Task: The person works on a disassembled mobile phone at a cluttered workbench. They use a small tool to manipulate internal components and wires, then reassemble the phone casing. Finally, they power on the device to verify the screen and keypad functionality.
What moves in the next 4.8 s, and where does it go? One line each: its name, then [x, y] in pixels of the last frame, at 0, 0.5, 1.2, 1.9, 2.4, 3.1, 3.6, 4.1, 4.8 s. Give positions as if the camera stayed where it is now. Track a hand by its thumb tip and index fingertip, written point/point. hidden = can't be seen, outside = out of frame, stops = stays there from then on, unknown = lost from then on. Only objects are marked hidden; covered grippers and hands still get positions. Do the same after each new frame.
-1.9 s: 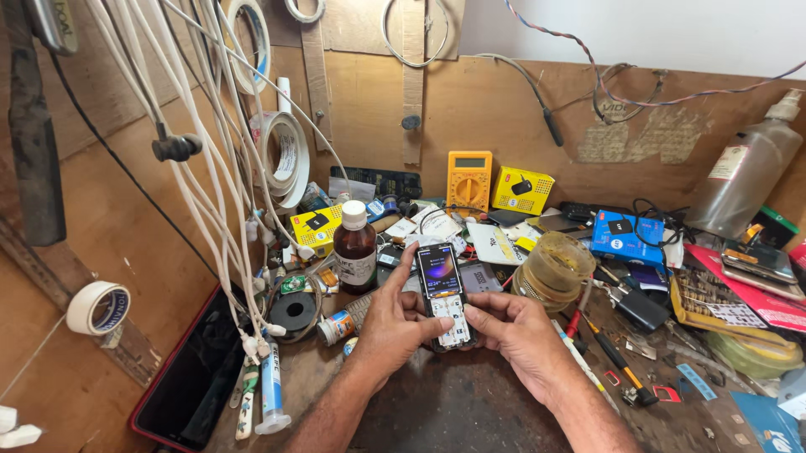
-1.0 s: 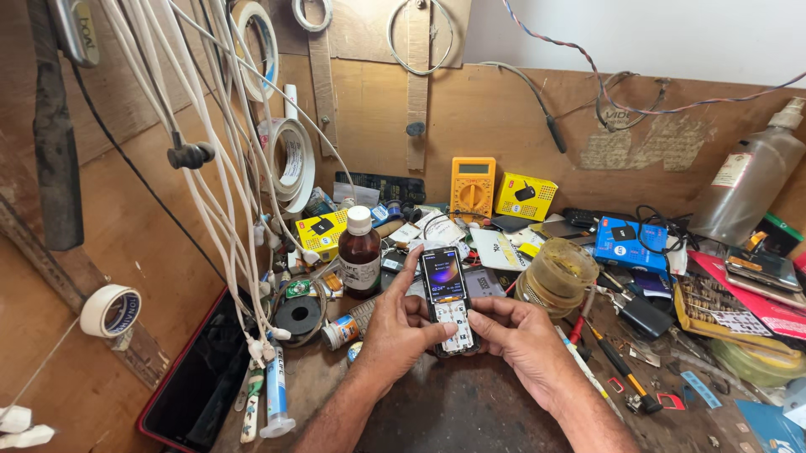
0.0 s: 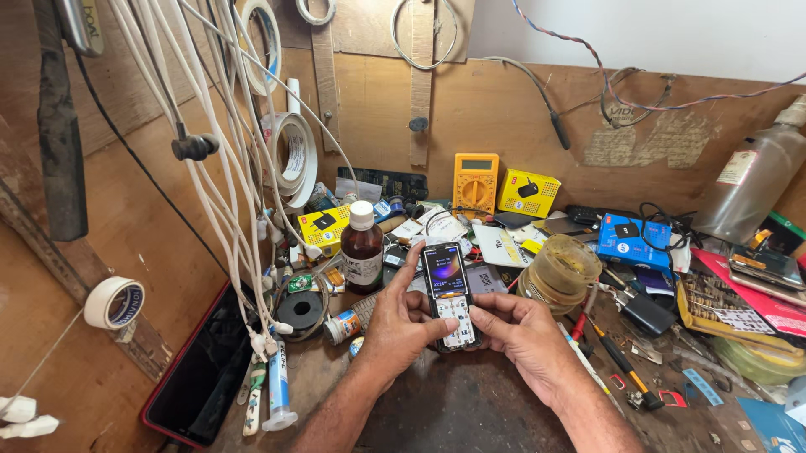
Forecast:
right hand: [476, 311]/[462, 305] [478, 339]/[463, 317] [475, 340]/[463, 318] stops

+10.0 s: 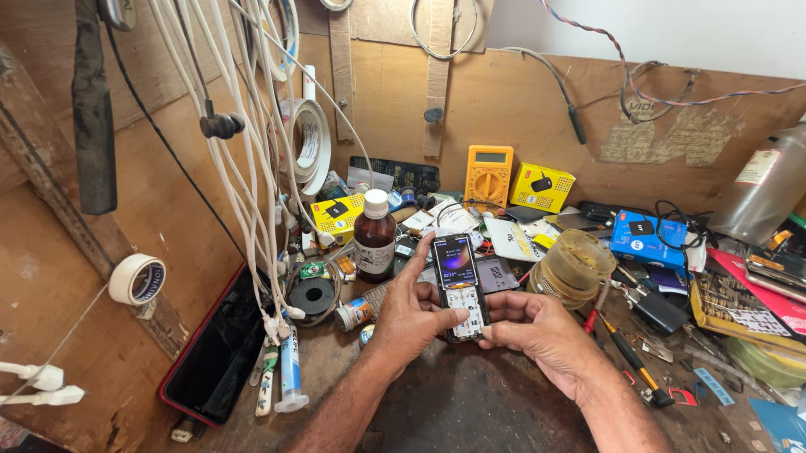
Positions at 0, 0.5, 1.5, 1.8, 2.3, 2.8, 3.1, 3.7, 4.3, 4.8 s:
right hand: [487, 332]/[475, 311] [487, 332]/[474, 312] [487, 320]/[476, 309] stops

